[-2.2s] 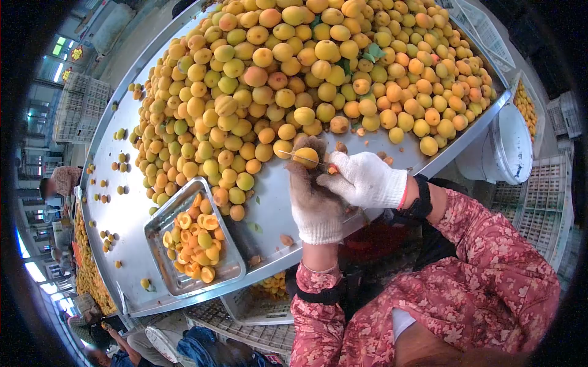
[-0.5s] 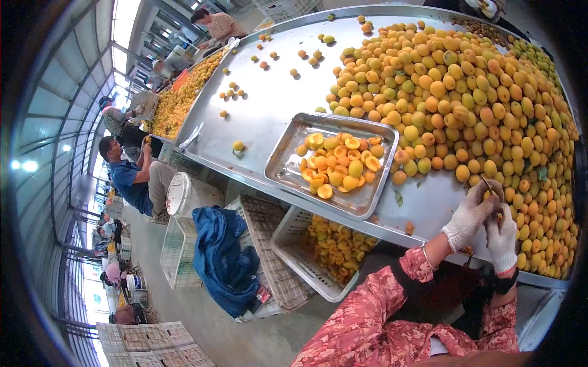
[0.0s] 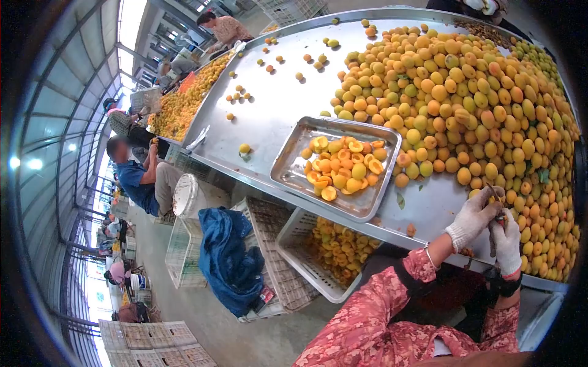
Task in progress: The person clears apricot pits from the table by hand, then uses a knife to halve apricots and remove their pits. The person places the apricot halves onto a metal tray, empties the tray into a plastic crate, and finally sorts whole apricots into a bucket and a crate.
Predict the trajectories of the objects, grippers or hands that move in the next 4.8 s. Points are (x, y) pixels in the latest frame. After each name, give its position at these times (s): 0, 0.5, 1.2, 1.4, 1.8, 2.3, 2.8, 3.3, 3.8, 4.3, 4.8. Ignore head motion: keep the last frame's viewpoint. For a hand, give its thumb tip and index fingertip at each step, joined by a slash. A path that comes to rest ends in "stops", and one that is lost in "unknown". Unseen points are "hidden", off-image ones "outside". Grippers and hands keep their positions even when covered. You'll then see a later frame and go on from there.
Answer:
curved knife with red handle: (499, 207) (502, 212) (520, 211) (519, 214) (520, 210) (514, 214) (519, 216) (518, 207) (512, 206) (524, 208) (524, 206)
yellow-orange apricot: (493, 201) (493, 201) (505, 210) (504, 212) (502, 215) (499, 212) (504, 214) (505, 211) (494, 212) (503, 216) (504, 210)
left hand: (497, 205)/(499, 194) (493, 205)/(499, 193) (500, 217)/(505, 204) (501, 214)/(503, 209) (498, 213)/(500, 210) (492, 217)/(493, 211) (496, 215)/(499, 203) (500, 221)/(503, 199) (497, 219)/(498, 197) (503, 223)/(504, 210) (503, 213)/(506, 204)
right hand: (494, 222)/(494, 215) (494, 223)/(495, 216) (510, 215)/(508, 217) (509, 218)/(506, 221) (514, 211)/(505, 214) (500, 222)/(499, 219) (509, 220)/(507, 221) (511, 209)/(505, 209) (511, 210)/(505, 212) (517, 210)/(510, 216) (513, 210)/(511, 209)

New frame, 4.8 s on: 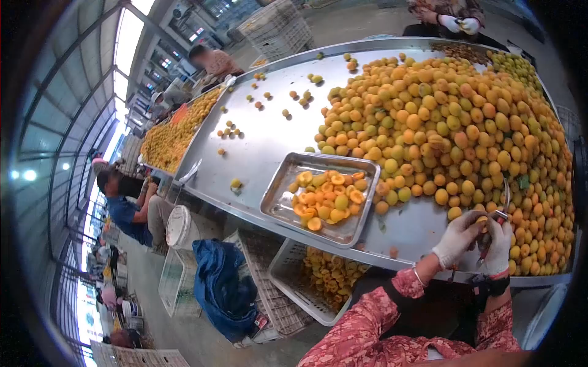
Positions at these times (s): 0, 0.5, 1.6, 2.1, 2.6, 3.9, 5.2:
curved knife with red handle: (503, 215) (497, 210) (520, 218) (520, 209) (527, 208) (526, 216) (500, 211)
yellow-orange apricot: (482, 222) (476, 221) (460, 241) (466, 247) (477, 247) (306, 181) (283, 195)
left hand: (481, 225)/(484, 216) (477, 222)/(477, 212) (485, 239)/(483, 221) (481, 235)/(483, 231) (476, 239)/(477, 232) (351, 199)/(342, 187) (474, 220)/(481, 207)
right hand: (492, 220)/(489, 220) (485, 215)/(484, 213) (508, 203)/(510, 201) (522, 197)/(516, 201) (516, 203)/(511, 207) (518, 219)/(510, 228) (499, 219)/(491, 221)

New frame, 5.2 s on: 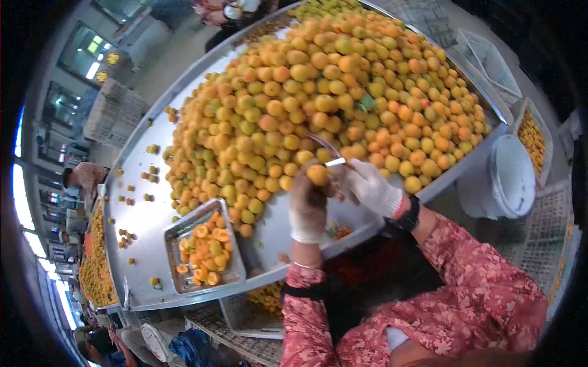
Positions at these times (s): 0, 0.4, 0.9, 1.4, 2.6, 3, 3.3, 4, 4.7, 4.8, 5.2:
curved knife with red handle: (339, 161) (328, 171) (332, 156) (316, 169) (326, 179) (326, 182) (331, 181) (317, 190) (320, 198) stops
yellow-orange apricot: (317, 174) (313, 181) (316, 180) (304, 174) (304, 192) (303, 194) (307, 194) (302, 193) (296, 194) stops
left hand: (321, 187)/(319, 171) (314, 182)/(314, 167) (319, 192)/(304, 167) (310, 191)/(300, 173) (305, 198)/(293, 184) (306, 201)/(296, 188) (308, 202)/(299, 190) (304, 201)/(303, 185) (292, 196)/(295, 177) (292, 196)/(295, 178) (284, 195)/(290, 177)
right hand: (341, 171)/(337, 177) (326, 183)/(324, 187) (332, 164)/(324, 170) (309, 178)/(300, 177) (329, 191)/(322, 187) (327, 191)/(321, 189) (333, 190)/(325, 188) (319, 219)/(314, 206) (323, 214)/(333, 204) (323, 214)/(333, 204) (318, 215)/(323, 206)

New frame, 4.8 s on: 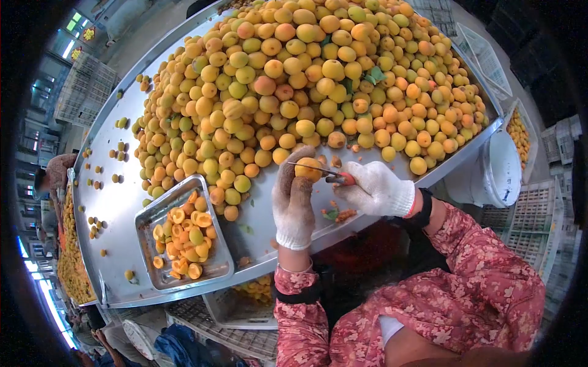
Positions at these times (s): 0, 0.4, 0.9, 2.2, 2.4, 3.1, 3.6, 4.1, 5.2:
curved knife with red handle: (334, 175) (330, 176) (322, 173) (323, 173) (324, 171) (321, 174) (321, 172) (324, 168) (334, 169)
yellow-orange apricot: (308, 170) (304, 168) (302, 165) (311, 163) (310, 162) (304, 164) (302, 162) (314, 162) (329, 160)
left hand: (304, 172)/(304, 150) (295, 170)/(299, 149) (308, 167)/(303, 143) (288, 165)/(310, 145) (295, 162)/(304, 142) (285, 165)/(308, 145) (279, 164)/(308, 146) (324, 166)/(314, 146) (328, 160)/(323, 143)
right hand: (338, 194)/(348, 183) (330, 195)/(335, 185) (327, 191)/(329, 178) (327, 190)/(337, 178) (329, 187)/(339, 177) (327, 190)/(338, 180) (325, 188)/(338, 179) (326, 184)/(334, 173) (344, 185)/(351, 172)

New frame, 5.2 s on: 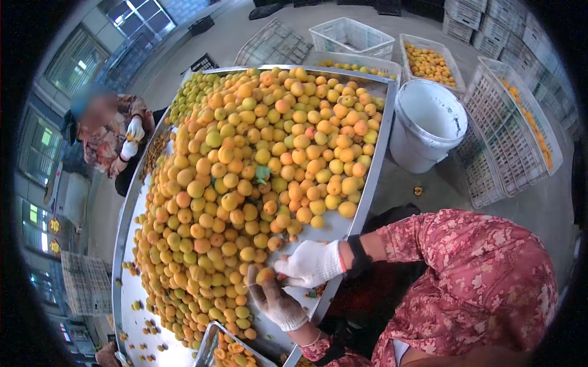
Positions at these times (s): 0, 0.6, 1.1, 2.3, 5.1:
curved knife with red handle: (275, 277) (277, 276) (276, 277) (268, 284) (269, 266)
yellow-orange apricot: (266, 276) (269, 278) (263, 281) (259, 286) (270, 273)
left hand: (262, 279)/(255, 267) (273, 278)/(260, 268) (269, 283)/(254, 273) (259, 288)/(251, 278) (269, 278)/(269, 271)
right hand: (289, 282)/(288, 269) (286, 285)/(276, 272) (284, 283)/(267, 267) (275, 295)/(260, 281) (266, 277)/(261, 274)

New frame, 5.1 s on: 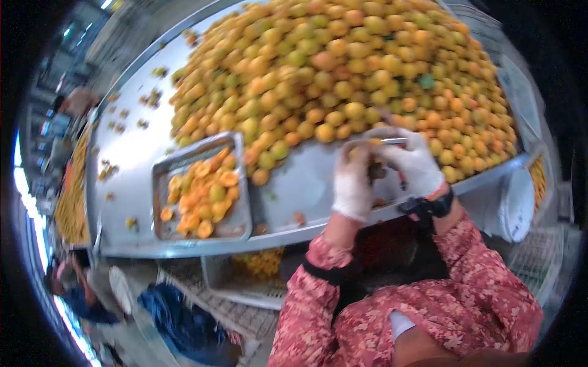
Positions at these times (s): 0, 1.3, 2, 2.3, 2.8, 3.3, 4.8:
curved knife with red handle: (393, 140) (464, 125) (451, 142) (458, 122) (460, 129) (438, 108) (384, 159)
yellow-orange apricot: (373, 147) (387, 165) (386, 166) (386, 167) (388, 168) (394, 177) (366, 170)
left hand: (370, 150)/(371, 144) (398, 164)/(387, 153) (397, 164)/(385, 156) (398, 164)/(386, 155) (399, 166)/(387, 153) (401, 179)/(393, 159) (374, 162)/(378, 162)
right hand: (379, 145)/(372, 138) (445, 112)/(440, 98) (418, 126)/(424, 115) (433, 109)/(431, 104) (435, 117)/(435, 108) (421, 99)/(420, 107) (382, 167)/(372, 159)

